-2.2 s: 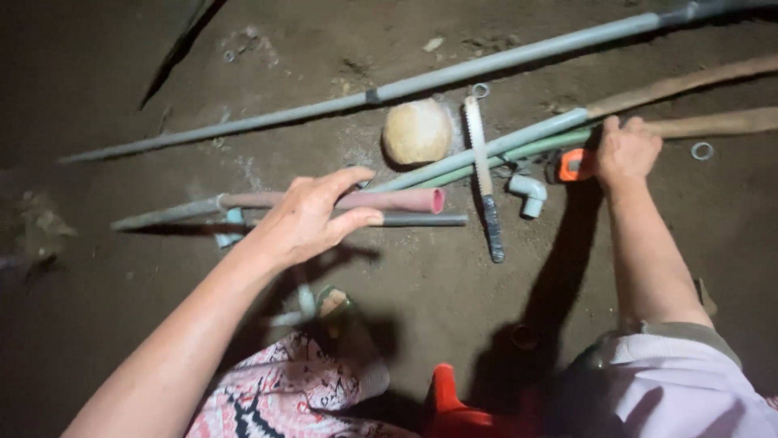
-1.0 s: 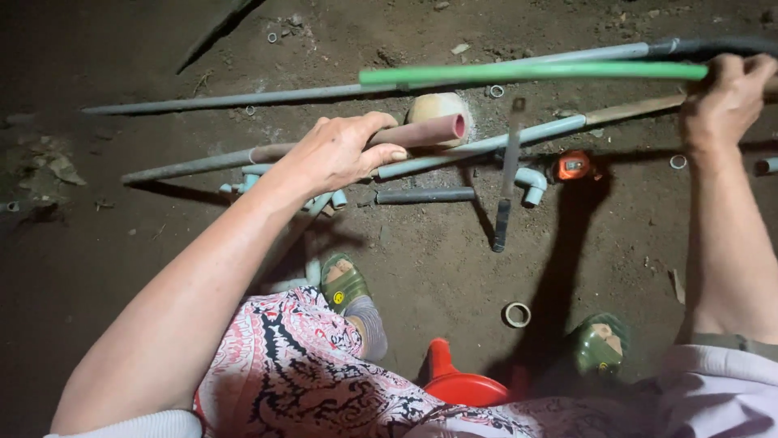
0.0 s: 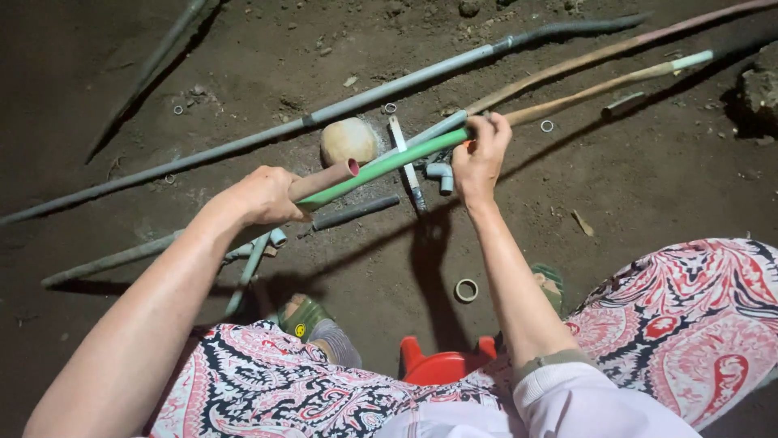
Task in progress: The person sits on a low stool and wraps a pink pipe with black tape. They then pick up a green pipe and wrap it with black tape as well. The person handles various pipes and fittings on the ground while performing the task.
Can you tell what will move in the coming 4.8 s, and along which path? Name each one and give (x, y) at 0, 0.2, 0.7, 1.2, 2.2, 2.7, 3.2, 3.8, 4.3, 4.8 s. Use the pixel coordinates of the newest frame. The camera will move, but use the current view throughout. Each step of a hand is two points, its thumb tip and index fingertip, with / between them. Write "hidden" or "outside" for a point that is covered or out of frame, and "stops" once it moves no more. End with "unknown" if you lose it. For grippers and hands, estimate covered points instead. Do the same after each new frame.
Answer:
pink and grey pipe: (213, 221) (210, 229) (193, 215) (213, 240) stops
green pipe joined to tan hose: (474, 131) (474, 137) (464, 158) (391, 170) (354, 179) (353, 189) (373, 192) (378, 185) (372, 189) (369, 181)
roll of black tape: (467, 290) (467, 290) (467, 290) (467, 290) (467, 290) (467, 290) (467, 290) (467, 290) (471, 295) (412, 236)
left hand: (305, 223)/(306, 199) (304, 234)/(296, 214) (314, 178)/(299, 141) (353, 210)/(337, 180) (364, 189)/(357, 181) (361, 185)/(354, 180) (373, 215)/(349, 157) (363, 214)/(338, 194) (355, 220)/(331, 200) (353, 217)/(333, 196)
right hand: (465, 147)/(468, 120) (506, 128)/(492, 139) (485, 138)/(484, 147) (422, 153)/(423, 162) (378, 166)/(377, 154) (373, 181)/(376, 166) (406, 181)/(401, 160) (403, 202)/(408, 198) (477, 287)/(480, 289) (413, 239)/(407, 236)

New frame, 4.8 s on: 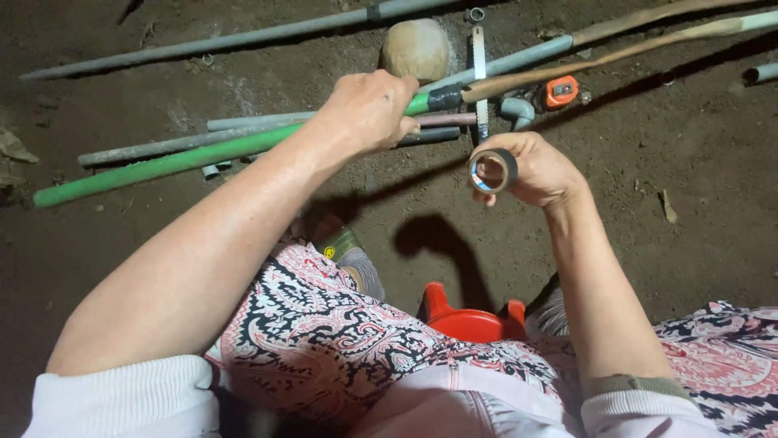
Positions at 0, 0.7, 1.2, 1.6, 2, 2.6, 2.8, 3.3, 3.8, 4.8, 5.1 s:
green pipe joined to tan hose: (444, 97) (441, 102) (442, 105) (441, 104) (448, 93) (444, 83) (442, 91) (437, 81) (437, 76) (431, 88) (434, 93)
roll of black tape: (491, 170) (506, 158) (502, 169) (497, 221) (493, 238) stops
left hand: (416, 136)/(398, 107) (417, 138)/(399, 108) (418, 141)/(399, 109) (425, 124)/(404, 112) (414, 121)/(408, 97) (402, 105)/(406, 76) (428, 104)/(412, 92) (418, 104)/(421, 61) (426, 96)/(425, 55) (425, 107)/(425, 65) (430, 117)/(423, 76)
right hand: (480, 174)/(473, 169) (489, 158)/(480, 165) (485, 170)/(475, 172) (505, 210)/(507, 212) (506, 89)/(491, 100) (522, 55)/(510, 56) (515, 62)/(508, 68) (507, 64)/(500, 64) (507, 69)/(504, 52) (497, 73)/(494, 74) (493, 83)/(496, 66)

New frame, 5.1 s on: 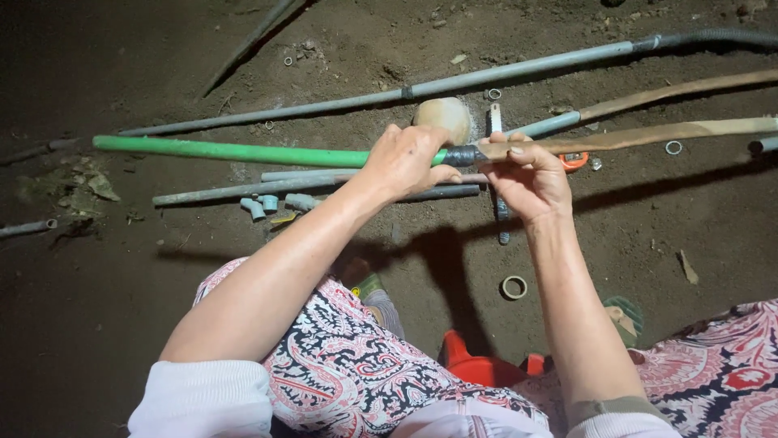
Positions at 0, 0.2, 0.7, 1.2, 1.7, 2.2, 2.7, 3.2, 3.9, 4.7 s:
left hand: (456, 175)/(451, 142) (459, 178)/(455, 149) (462, 173)/(458, 151) (468, 172)/(464, 140) (469, 173)/(474, 139) (473, 165)/(475, 143) (460, 145)/(464, 143) (453, 143)/(444, 160) (457, 178)/(455, 153) (457, 181)/(450, 166)
right hand: (510, 149)/(513, 135) (515, 155)/(521, 133) (520, 153)/(524, 128) (522, 143)/(522, 127) (519, 146)/(520, 129) (513, 149)/(516, 133) (505, 150)/(508, 134) (493, 156)/(498, 142) stops

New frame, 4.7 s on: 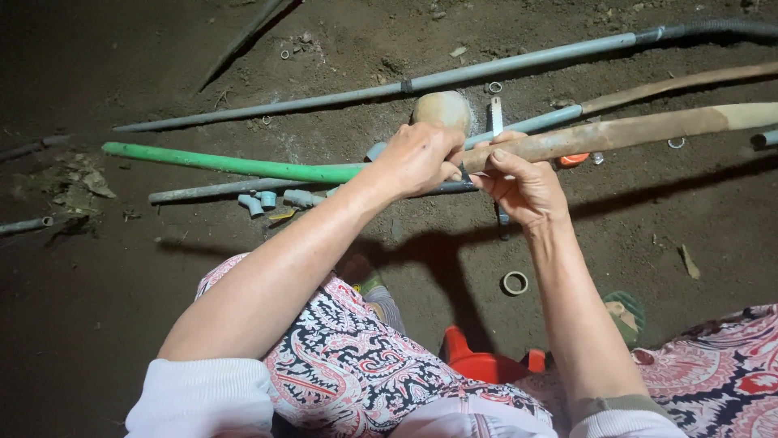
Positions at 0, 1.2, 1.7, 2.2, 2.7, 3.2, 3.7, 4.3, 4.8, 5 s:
green pipe joined to tan hose: (452, 165) (445, 168) (438, 148) (468, 132) (462, 138) (457, 123) (461, 118) (457, 128) (466, 141) (466, 140)
left hand: (458, 179)/(451, 163) (454, 186)/(454, 161) (446, 166)/(439, 147) (442, 155)/(431, 134) (445, 150)/(437, 144) (432, 125)/(429, 132) (442, 141)/(437, 106) (441, 134)/(429, 126) (448, 159)/(437, 142) (450, 158)/(436, 143)
right hand: (492, 154)/(497, 139) (477, 159)/(488, 146) (510, 139)/(504, 122) (554, 112)/(545, 104) (562, 92)/(548, 111) (529, 110)/(519, 99) (528, 114)/(521, 120) (518, 123)/(515, 116) (527, 108)/(516, 131) (528, 109)/(515, 131)

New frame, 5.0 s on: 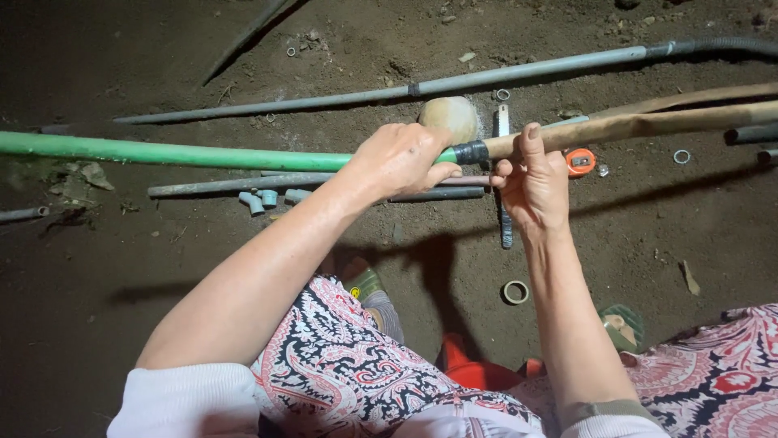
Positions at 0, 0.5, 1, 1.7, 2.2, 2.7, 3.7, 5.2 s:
left hand: (455, 169)/(441, 154) (462, 164)/(439, 160) (466, 162)/(466, 137) (467, 159)/(464, 143) (465, 162)/(462, 149) (466, 166)/(467, 142) (461, 166)/(463, 152) (463, 166)/(465, 143)
right hand: (529, 125)/(515, 144) (528, 123)/(523, 138) (518, 133)/(513, 134) (515, 139)/(510, 135) (511, 139)/(505, 134) (512, 139)/(508, 131) (508, 141)/(496, 137) (504, 140)/(503, 136)

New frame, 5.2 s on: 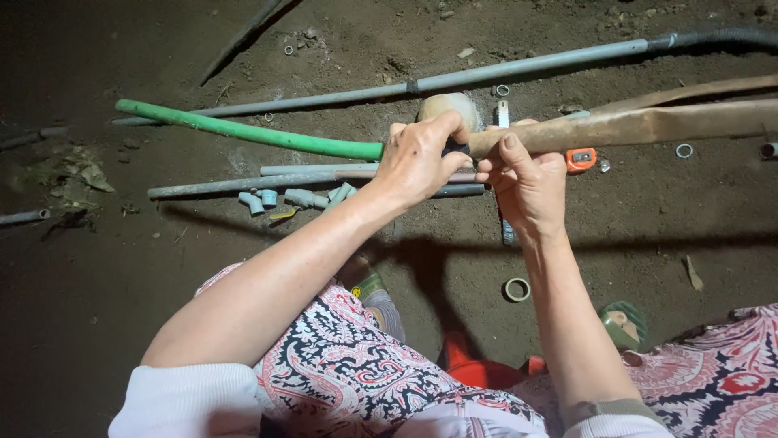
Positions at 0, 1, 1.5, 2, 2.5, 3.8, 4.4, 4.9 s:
green pipe joined to tan hose: (458, 147) (459, 148) (462, 148) (461, 148) (459, 151) (468, 155) stops
left hand: (464, 164)/(465, 140) (466, 162)/(461, 154) (466, 164)/(466, 147) (467, 165)/(468, 144) (459, 163)/(460, 141) (471, 150)/(475, 142) (481, 154)/(479, 151) (493, 164)/(490, 156)
right hand: (505, 137)/(504, 133) (505, 136)/(496, 131) (507, 137)/(496, 132) (505, 137)/(496, 132) (502, 137)/(494, 133) (509, 134)/(506, 144) (518, 130)/(514, 143) (531, 126)/(524, 140)

